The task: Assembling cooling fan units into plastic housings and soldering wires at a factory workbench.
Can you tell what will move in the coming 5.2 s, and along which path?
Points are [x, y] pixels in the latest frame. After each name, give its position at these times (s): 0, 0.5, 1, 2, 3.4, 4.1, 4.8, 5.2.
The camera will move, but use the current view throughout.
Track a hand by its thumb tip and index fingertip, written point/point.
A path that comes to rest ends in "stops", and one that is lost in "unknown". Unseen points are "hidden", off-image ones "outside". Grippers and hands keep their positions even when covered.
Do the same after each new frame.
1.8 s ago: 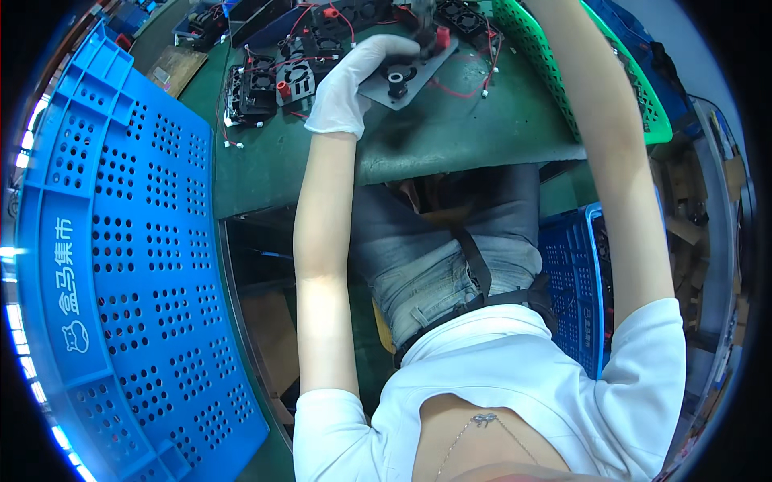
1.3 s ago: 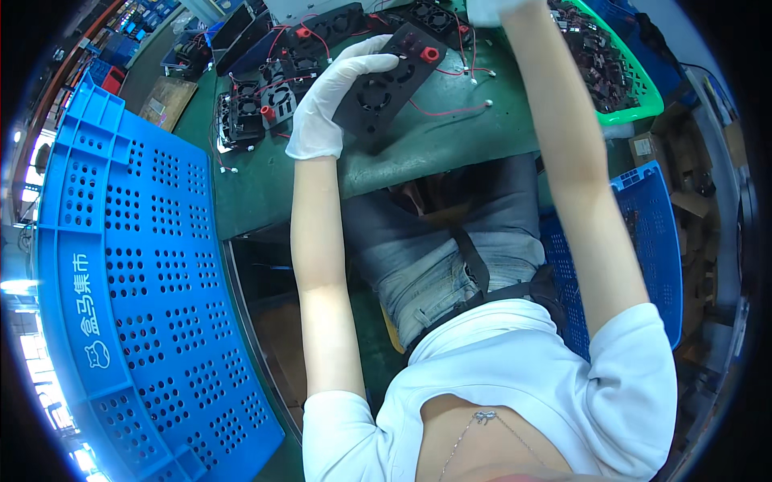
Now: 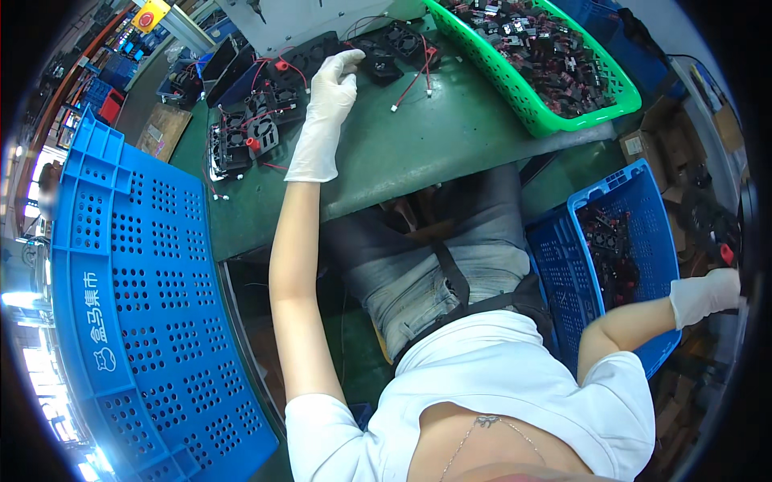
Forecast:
black dual-fan panel with red terminal: [376, 64] [384, 37] [318, 47] [316, 60] [326, 54] [330, 52] stops
left hand: [357, 74]/[360, 52] [358, 50]/[354, 37] [314, 39]/[323, 39] [318, 56]/[309, 56] [332, 51]/[325, 45] [327, 53]/[312, 41] [328, 52]/[316, 40] [329, 52]/[323, 45]

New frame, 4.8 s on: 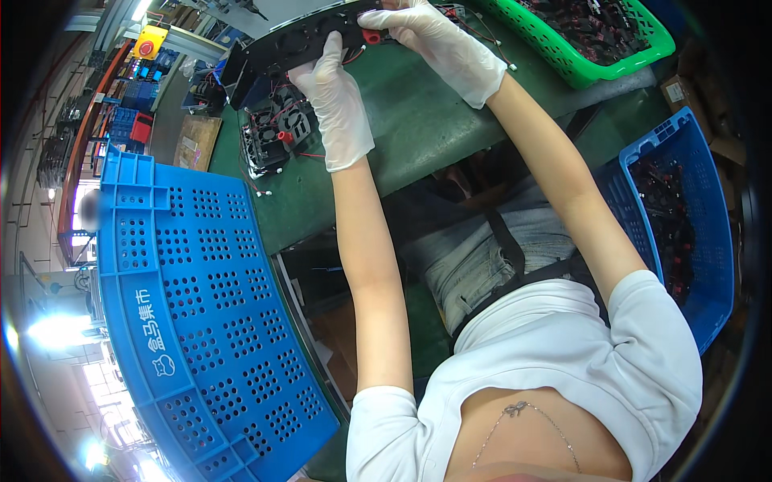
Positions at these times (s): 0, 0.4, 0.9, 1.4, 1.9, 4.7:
black dual-fan panel with red terminal: [314, 39] [317, 37] [375, 65] [377, 74] [380, 66] [372, 73]
left hand: [335, 33]/[319, 25] [336, 34]/[328, 28] [339, 40]/[363, 30] [370, 50]/[378, 48] [368, 43]/[371, 37] [361, 50]/[360, 51]
right hand: [362, 18]/[345, 3] outside/[348, 3] [377, 0]/[378, 11] [368, 17]/[375, 30] outside unknown

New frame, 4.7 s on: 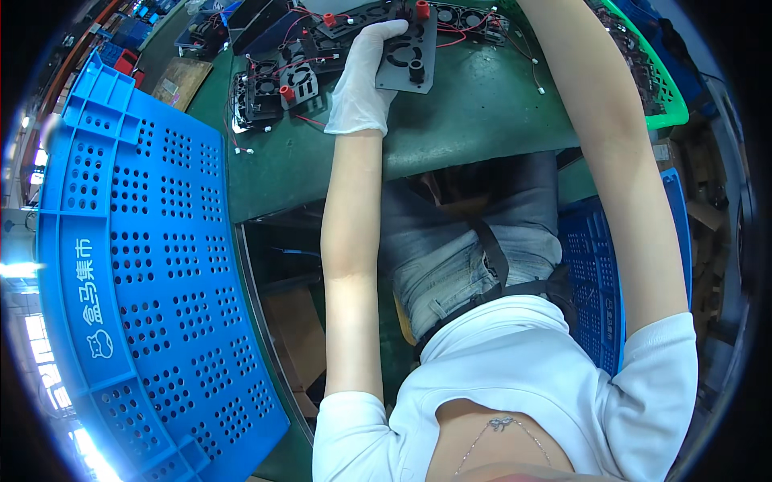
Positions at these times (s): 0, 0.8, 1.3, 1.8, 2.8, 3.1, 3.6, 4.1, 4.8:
black dual-fan panel with red terminal: [408, 51] [422, 62] [452, 75] [702, 250] hidden hidden hidden hidden hidden
black dual-fan panel with red terminal: [466, 22] [466, 22] [466, 22] [466, 22] outside [381, 1] [370, 2] [378, 4] [422, 29]
left hand: [408, 25]/[402, 26] [432, 35]/[423, 31] [473, 40]/[483, 16] [436, 27]/[456, 1] outside outside outside outside [427, 21]/[427, 6]

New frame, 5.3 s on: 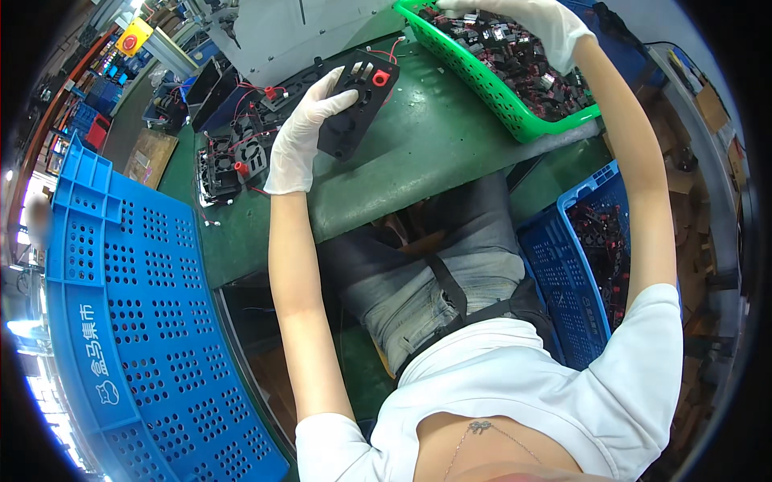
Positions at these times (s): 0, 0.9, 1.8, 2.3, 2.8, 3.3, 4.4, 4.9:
black dual-fan panel with red terminal: [356, 105] [366, 108] [372, 98] [372, 100] [372, 100] [374, 100] [366, 97] [345, 82]
small black connector module: [442, 10] [368, 69] [375, 62] [376, 67] [374, 66] [375, 68] hidden hidden
left hand: [359, 93]/[367, 70] [358, 81]/[374, 76] [370, 80]/[372, 68] stops
right hand: [446, 12]/outside [377, 57]/[359, 58] [383, 58]/[366, 55] [376, 57]/[362, 54] [366, 51]/[364, 57] [369, 56]/[373, 55] [367, 43]/[357, 51] [343, 41]/[328, 33]

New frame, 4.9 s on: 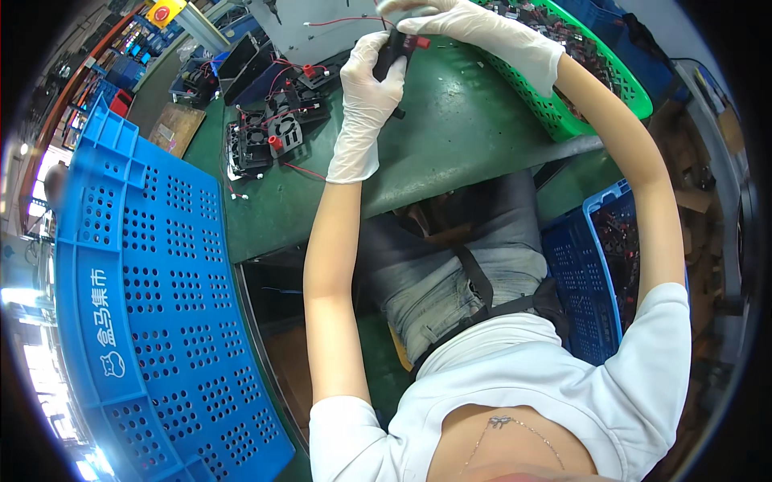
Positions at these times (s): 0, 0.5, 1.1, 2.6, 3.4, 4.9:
black dual-fan panel with red terminal: [393, 63] [373, 79] [381, 81] [387, 86] [388, 86] [411, 97]
small black connector module: hidden [355, 46] [370, 50] hidden hidden [424, 53]
left hand: [405, 59]/[388, 36] [364, 59]/[363, 56] [374, 62]/[384, 61] [378, 69]/[387, 68] [377, 69]/[386, 67] [403, 73]/[392, 61]
right hand: [394, 22]/[377, 13] outside unknown

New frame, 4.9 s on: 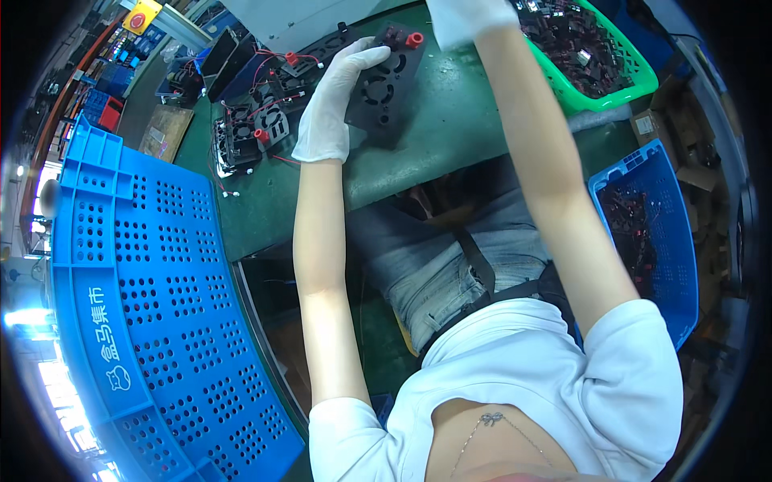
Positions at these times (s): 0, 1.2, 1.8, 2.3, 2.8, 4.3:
black dual-fan panel with red terminal: [385, 82] [698, 189] hidden hidden hidden hidden
black dual-fan panel with red terminal: [316, 53] [316, 53] [322, 40] [262, 45] [296, 30] [283, 32]
left hand: [371, 59]/[362, 47] [341, 39]/[340, 31] [329, 55]/[305, 34] [238, 48]/[268, 22] [285, 48]/[282, 10] [248, 54]/[270, 29]

